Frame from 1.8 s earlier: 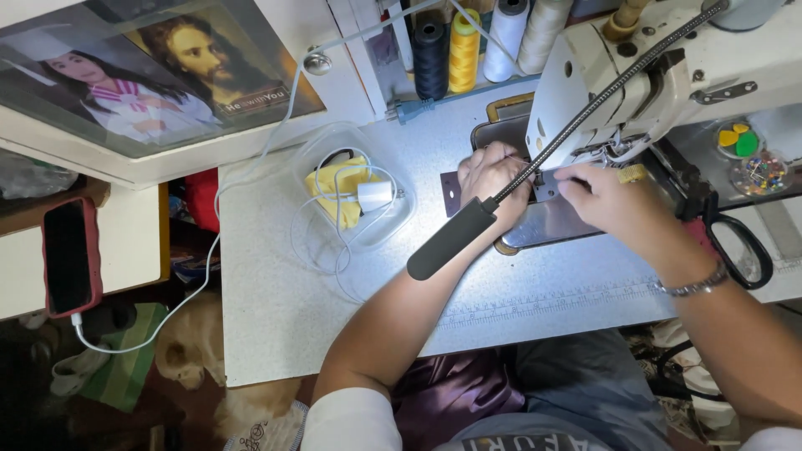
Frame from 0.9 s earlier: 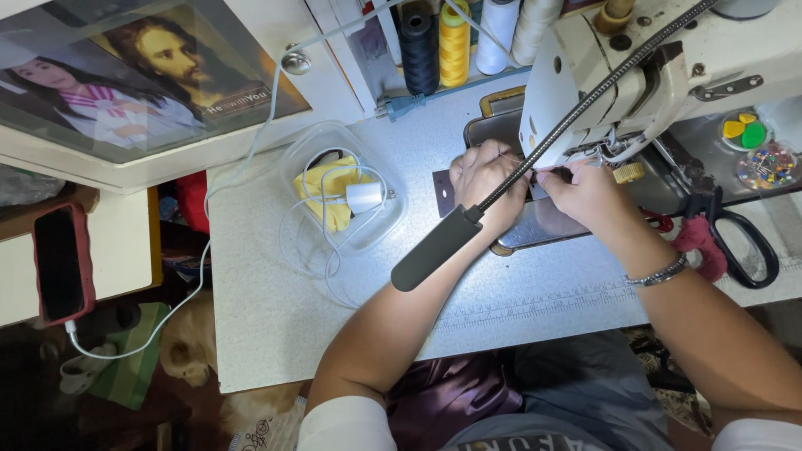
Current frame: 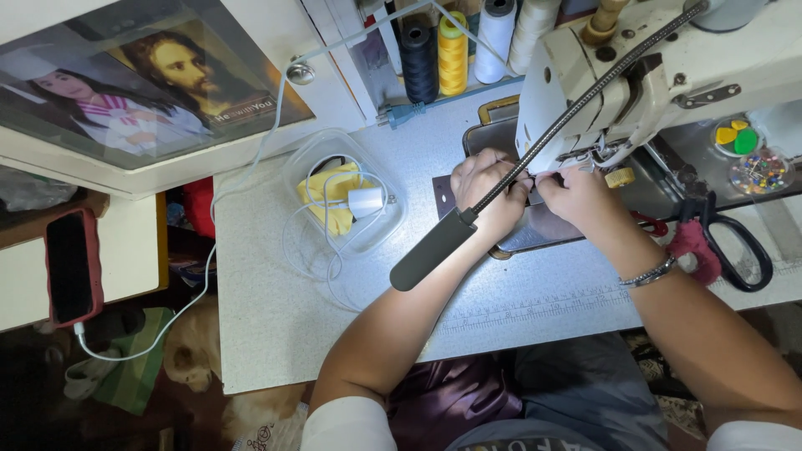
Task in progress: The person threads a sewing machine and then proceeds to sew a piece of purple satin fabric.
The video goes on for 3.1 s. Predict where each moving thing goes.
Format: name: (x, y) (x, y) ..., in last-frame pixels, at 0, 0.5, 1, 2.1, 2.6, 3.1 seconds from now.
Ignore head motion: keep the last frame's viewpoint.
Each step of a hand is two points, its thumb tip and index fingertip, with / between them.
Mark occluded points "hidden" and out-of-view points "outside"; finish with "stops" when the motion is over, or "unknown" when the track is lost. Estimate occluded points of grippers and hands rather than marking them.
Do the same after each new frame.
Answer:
left hand: (524, 185)/(520, 185) (525, 205)/(528, 182) (455, 203)/(432, 199) (551, 198)/(526, 204) (517, 205)/(519, 211) (522, 225)/(517, 230)
right hand: (547, 178)/(552, 164) (586, 154)/(585, 129) (594, 148)/(583, 142) (555, 206)/(557, 207) outside outside

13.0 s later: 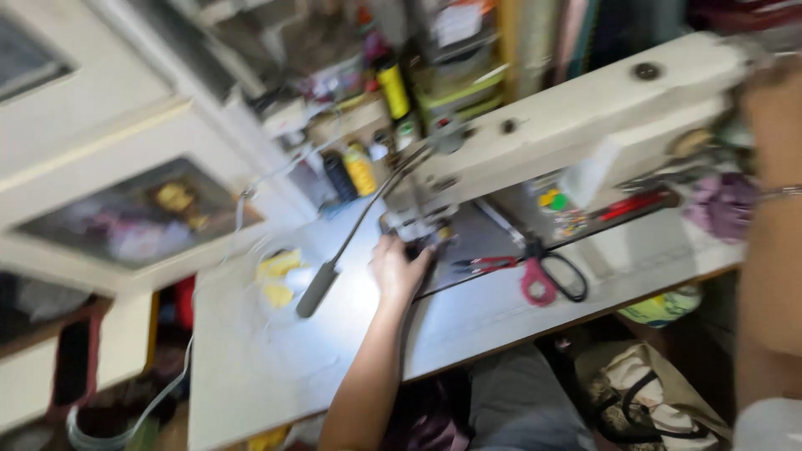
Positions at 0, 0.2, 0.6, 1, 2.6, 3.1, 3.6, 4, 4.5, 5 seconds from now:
white lace fabric: hidden outside outside outside outside (761, 70) hidden hidden hidden hidden
left hand: (432, 248)/(411, 250) (428, 252)/(413, 254) (424, 254)/(410, 258) (428, 251)/(414, 255) (417, 259)/(410, 266) (415, 258)/(407, 261) (398, 249)/(402, 248) (378, 247)/(377, 238) (379, 246)/(380, 239) (412, 250)/(420, 243)
right hand: (761, 83)/(758, 79) outside outside outside outside outside unknown

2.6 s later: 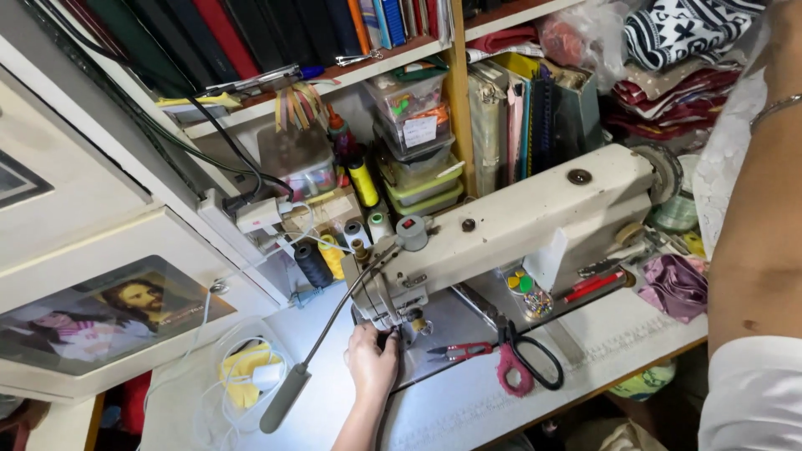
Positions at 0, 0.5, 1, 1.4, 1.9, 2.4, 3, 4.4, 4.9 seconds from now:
white lace fabric: (729, 157) (672, 162) hidden hidden hidden hidden (693, 198) hidden hidden
left hand: (393, 335)/(385, 342) (390, 333)/(382, 336) (373, 324)/(377, 323) (352, 324)/(352, 314) (354, 323)/(355, 316) (387, 325)/(394, 318) (392, 328)/(405, 319) (390, 332)/(406, 323) (381, 325)/(379, 313)
right hand: (722, 9)/outside (691, 73)/(672, 51) unknown

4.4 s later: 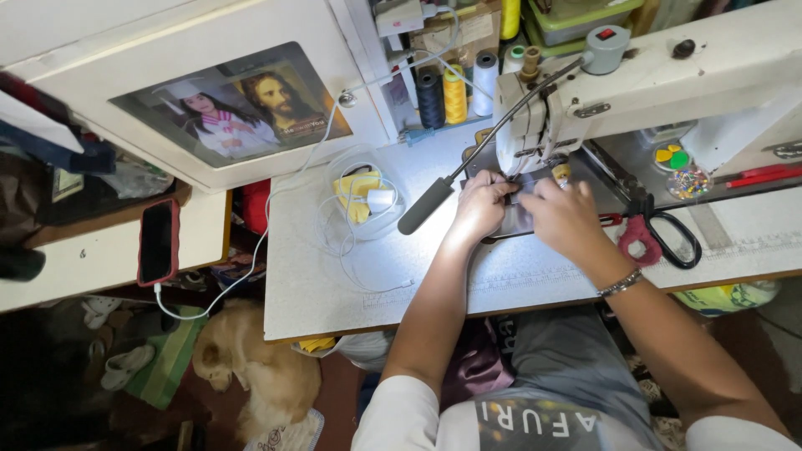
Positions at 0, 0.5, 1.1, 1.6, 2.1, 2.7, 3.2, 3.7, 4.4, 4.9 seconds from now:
white charger with cable: (380, 199) (380, 199) (370, 214) (348, 243) (337, 295) (259, 291) (277, 284) (366, 361) (311, 321) (369, 366)
left hand: (500, 195)/(519, 188) (493, 184)/(492, 172) (489, 285)/(480, 269) (307, 274)/(261, 260) (332, 284)/(321, 279) (202, 281)/(242, 276) (222, 264)/(249, 260) (306, 288)/(330, 313) (263, 303)/(298, 278) (317, 319)/(357, 348)
right hand: (538, 209)/(523, 201) (448, 242)/(439, 227) (372, 212)/(366, 200) (350, 244)/(343, 210) (358, 288)/(337, 262) (455, 253)/(450, 264) (483, 257)/(508, 211) (361, 307)/(349, 251) (414, 318)/(415, 320) (417, 290)/(411, 285)

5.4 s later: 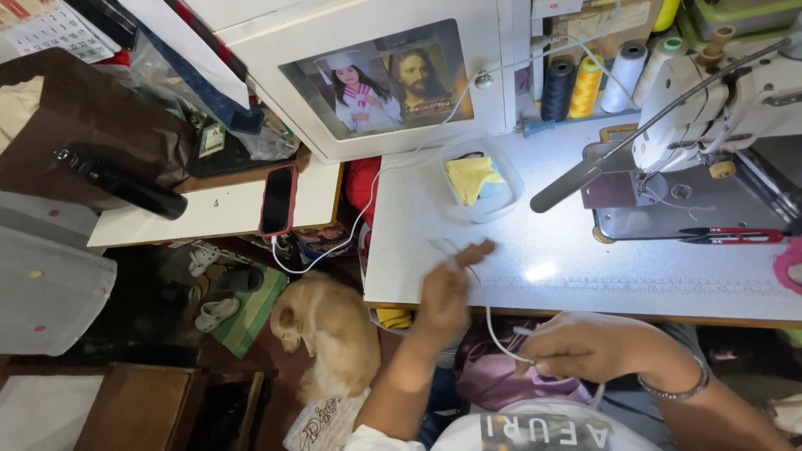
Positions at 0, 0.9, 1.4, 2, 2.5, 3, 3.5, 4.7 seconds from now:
white charger with cable: (459, 323) (476, 320) (484, 339) (543, 385) (514, 345) (535, 346) (546, 312) (551, 308)
left hand: (464, 274)/(487, 257) (488, 260)/(492, 274) (475, 285)/(475, 301) (542, 324)/(581, 344) (490, 276)/(496, 292) (521, 278)/(526, 295) (529, 270)/(539, 288) (536, 266)/(545, 283)
right hand: (537, 365)/(522, 371) (629, 327)/(619, 288) (612, 288)/(596, 294) (567, 334)/(576, 344) (621, 304)/(639, 322) (624, 261)/(617, 257) (559, 277)/(552, 273) (557, 326)/(552, 321)

